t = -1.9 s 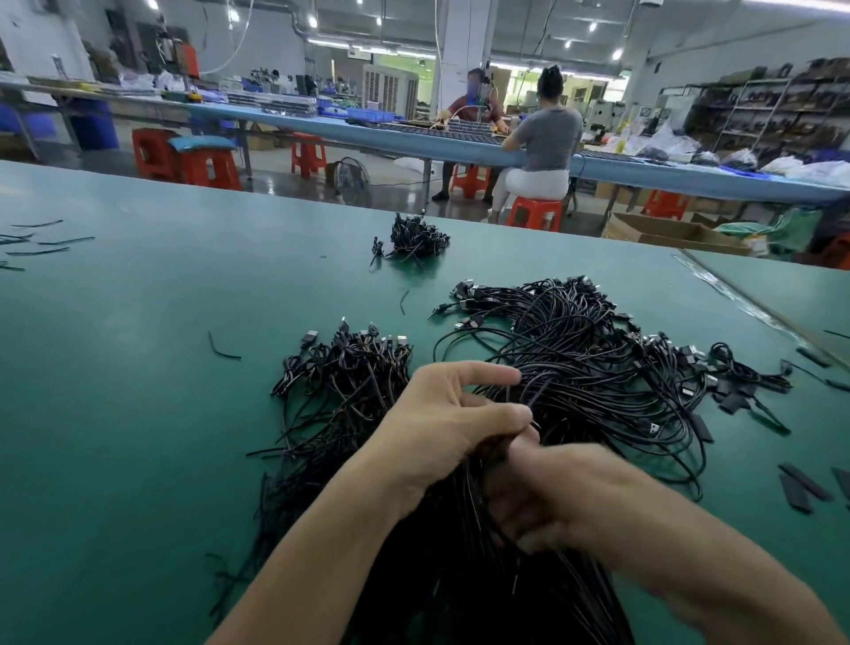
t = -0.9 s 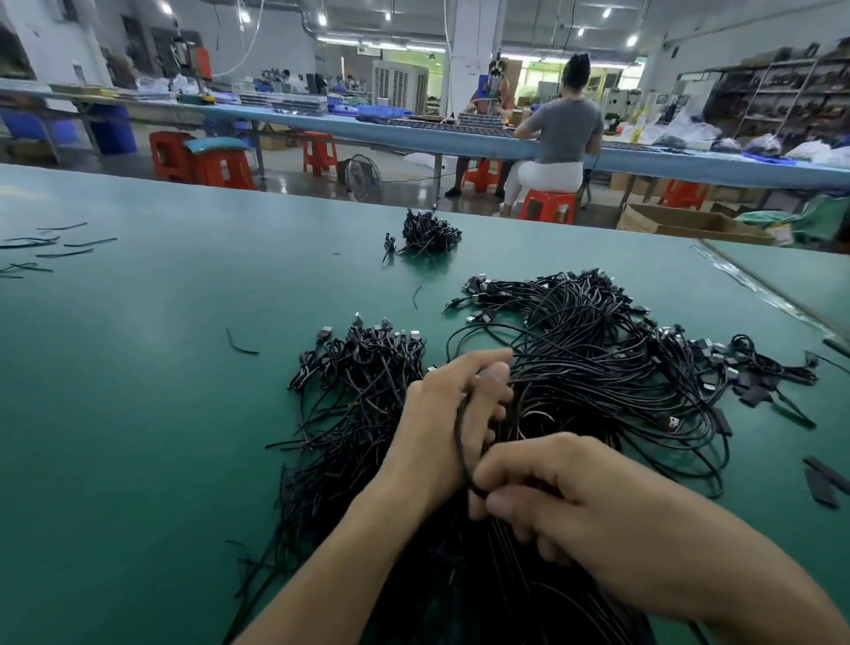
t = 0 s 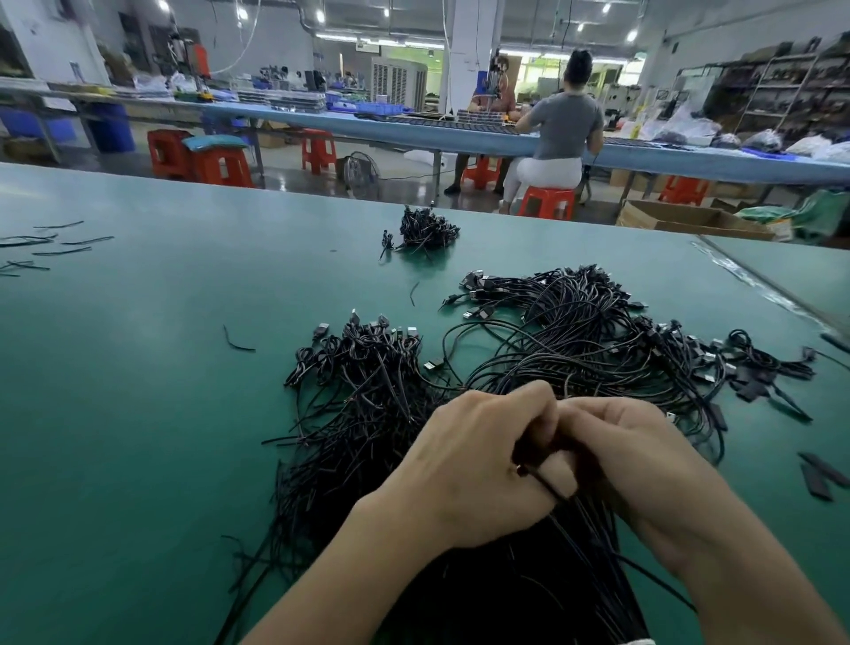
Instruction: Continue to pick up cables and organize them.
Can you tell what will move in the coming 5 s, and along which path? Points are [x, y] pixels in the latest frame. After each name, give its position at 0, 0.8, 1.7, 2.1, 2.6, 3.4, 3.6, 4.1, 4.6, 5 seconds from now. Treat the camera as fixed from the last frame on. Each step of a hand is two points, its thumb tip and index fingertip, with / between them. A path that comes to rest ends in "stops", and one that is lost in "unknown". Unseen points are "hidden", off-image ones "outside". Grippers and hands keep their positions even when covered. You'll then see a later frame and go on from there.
black USB cable: [538, 476] [524, 437] [520, 433] [524, 420] [537, 429] [477, 468] [470, 469] [460, 417] [485, 426] [474, 428]
left hand: [569, 454]/[539, 438] [544, 441]/[532, 422] [528, 458]/[548, 387] [578, 453]/[553, 463] [587, 447]/[568, 512] [487, 322]/[531, 296] [469, 307]/[548, 334] [479, 356]/[515, 389] [535, 352]/[536, 433] [486, 345]/[537, 376]
right hand: [534, 422]/[524, 442] [559, 395]/[569, 340] [530, 425]/[498, 427] [544, 417]/[520, 407] [567, 402]/[559, 379] [506, 405]/[490, 415] [491, 421]/[485, 442] [493, 437]/[489, 463] [548, 396]/[530, 408] [500, 445]/[505, 471]

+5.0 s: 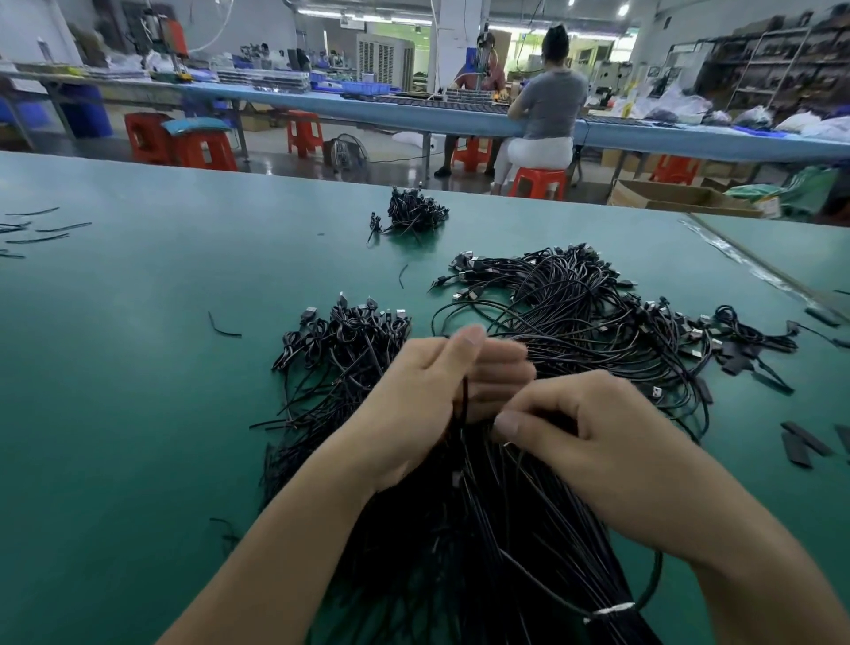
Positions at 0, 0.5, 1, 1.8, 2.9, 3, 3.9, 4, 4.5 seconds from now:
black USB cable: [464, 406] [446, 412] [452, 395] [449, 423] [502, 428] [507, 442] [422, 328] [430, 333] [441, 350]
left hand: [474, 323]/[526, 354] [506, 316]/[503, 374] [457, 324]/[500, 359] [526, 366]/[471, 427] [513, 334]/[519, 394] [522, 319]/[559, 407] [415, 285]/[404, 358] [423, 288]/[399, 357] [432, 305]/[415, 383]
right hand: [490, 421]/[494, 447] [528, 356]/[508, 368] [490, 424]/[505, 455] [528, 400]/[532, 399] [485, 383]/[488, 388] [494, 371]/[500, 381] [504, 368]/[506, 386] [447, 457]/[453, 443] [410, 473]/[423, 474]

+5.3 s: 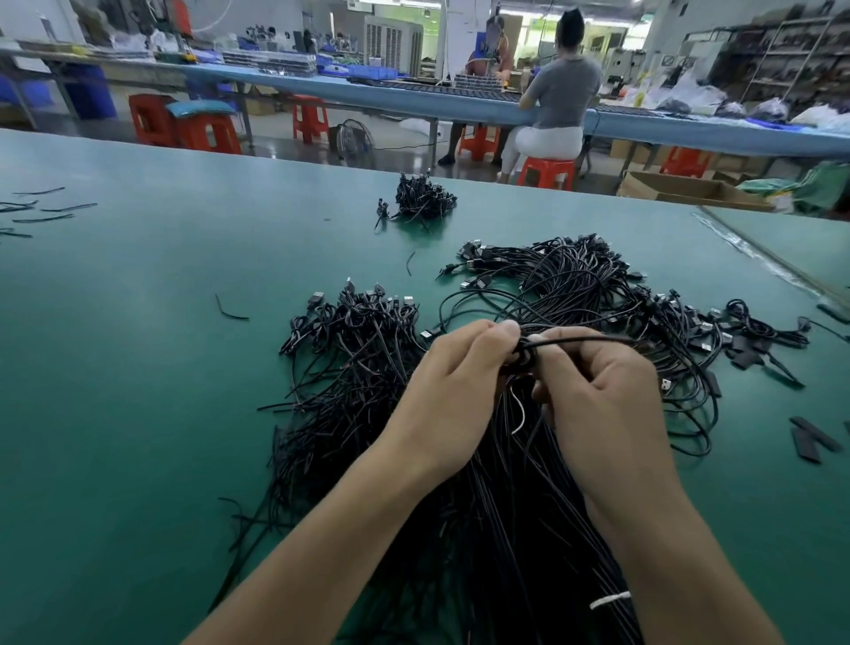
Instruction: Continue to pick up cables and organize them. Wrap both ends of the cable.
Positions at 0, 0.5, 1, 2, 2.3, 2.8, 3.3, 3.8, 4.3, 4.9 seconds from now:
black USB cable: [522, 351] [489, 378] [514, 402] [483, 417] [515, 378] [541, 326] [545, 326] [533, 373] [512, 351] [527, 383]
left hand: [523, 322]/[522, 370] [495, 315]/[480, 383] [531, 489]/[514, 439] [509, 396]/[508, 384] [528, 317]/[537, 335] [527, 339]/[545, 319] [558, 372]/[542, 337] [499, 380]/[523, 349] [533, 374]/[506, 321] [546, 349]/[529, 352]
right hand: [533, 340]/[525, 354] [489, 371]/[491, 388] [499, 390]/[490, 364] [517, 358]/[513, 364] [533, 330]/[525, 338] [538, 341]/[518, 344] [545, 337]/[528, 352] [512, 382]/[524, 384] [506, 359]/[488, 385] [522, 346]/[506, 372]

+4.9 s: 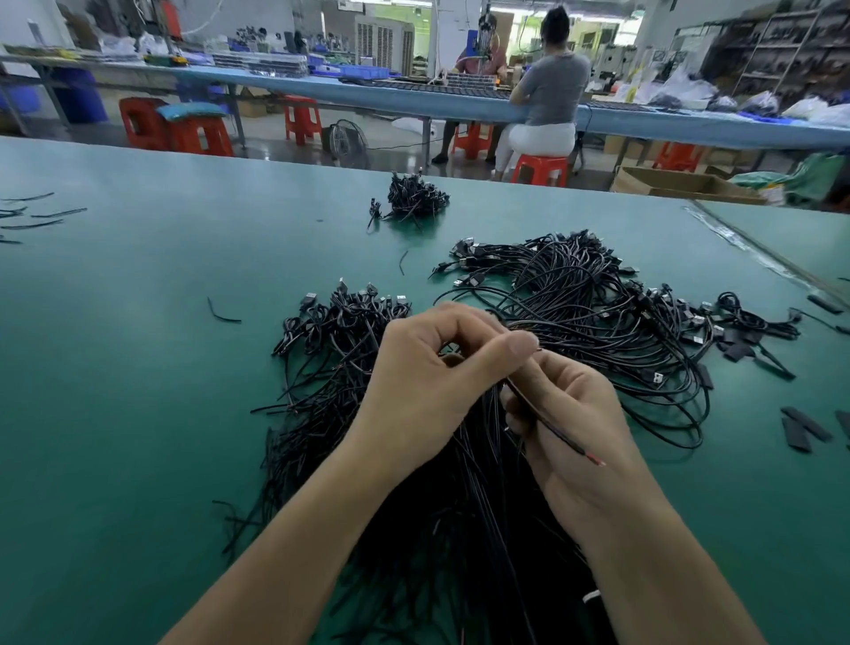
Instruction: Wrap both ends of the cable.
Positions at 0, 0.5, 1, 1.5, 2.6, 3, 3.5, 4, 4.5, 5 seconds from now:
black USB cable: [511, 379] [509, 332] [494, 347] [521, 393] [370, 253] [362, 292] [346, 297] stops
black USB cable: hidden hidden hidden hidden hidden hidden hidden [540, 434] [451, 367] [490, 300]
left hand: [532, 345]/[516, 348] [515, 364]/[509, 347] [512, 373]/[497, 306] [530, 369]/[529, 378] [375, 270]/[371, 275] [381, 299]/[349, 269] [502, 337]/[472, 369] [551, 460]/[512, 460] [510, 388]/[505, 310] [405, 269]/[400, 301]
right hand: [509, 343]/[494, 369] [521, 348]/[501, 363] [502, 359]/[483, 380] [515, 359]/[502, 379] [514, 401]/[516, 408] [487, 422]/[493, 410] [524, 365]/[528, 375] [580, 355]/[552, 348] [471, 404]/[452, 433] [596, 341]/[570, 367]

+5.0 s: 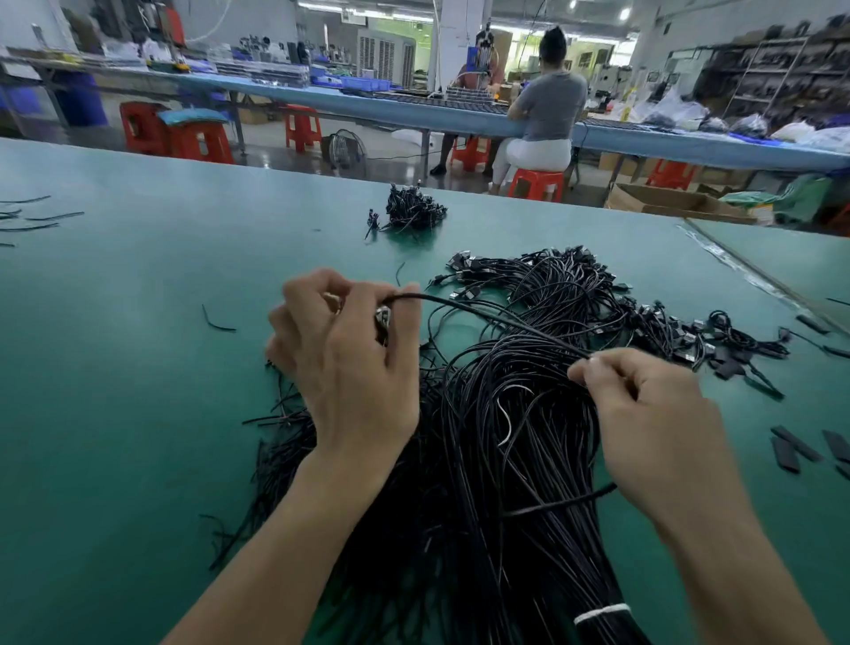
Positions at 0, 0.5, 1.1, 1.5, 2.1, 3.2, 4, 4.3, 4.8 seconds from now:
black USB cable: [485, 317] [507, 358] [522, 402] [452, 408] [497, 396] [438, 370] [478, 403] [473, 426] [500, 442]
left hand: [402, 285]/[396, 316] [501, 354]/[460, 386] [521, 327]/[580, 363] [453, 317]/[493, 318] [526, 345]/[514, 443] [434, 281]/[493, 289] [514, 345]/[464, 406] [521, 358]/[502, 425] [506, 333]/[555, 419]
right hand: [589, 360]/[563, 385] [545, 342]/[518, 369] [521, 365]/[511, 414] [457, 434]/[468, 470] [550, 361]/[540, 355] [455, 416]/[443, 446] [516, 376]/[505, 369] [519, 388]/[525, 394] [503, 376]/[500, 379]

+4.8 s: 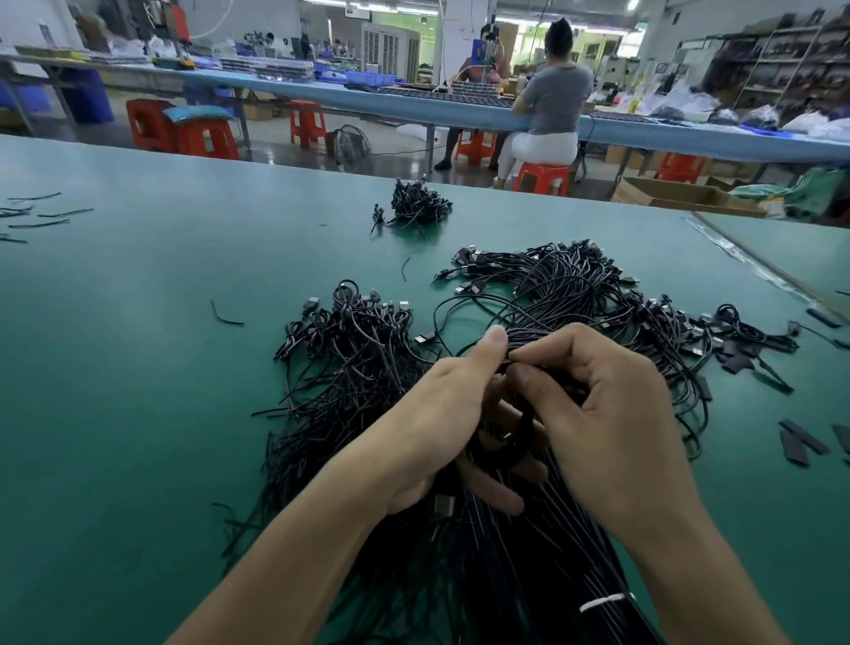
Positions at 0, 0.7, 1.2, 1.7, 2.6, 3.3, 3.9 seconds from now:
black USB cable: [507, 432] [503, 376] [431, 323] [438, 330] [518, 350] [471, 404] [478, 426]
left hand: [513, 324]/[562, 410] [497, 333]/[478, 430] [421, 290]/[408, 367] [426, 290]/[410, 372] [502, 315]/[508, 341] [475, 347]/[451, 414] [502, 480]/[494, 453]
right hand: [510, 367]/[507, 370] [514, 361]/[513, 347] [427, 455]/[415, 410] [412, 438]/[400, 428] [516, 353]/[513, 344] [478, 399]/[476, 398] [492, 428]/[490, 425]

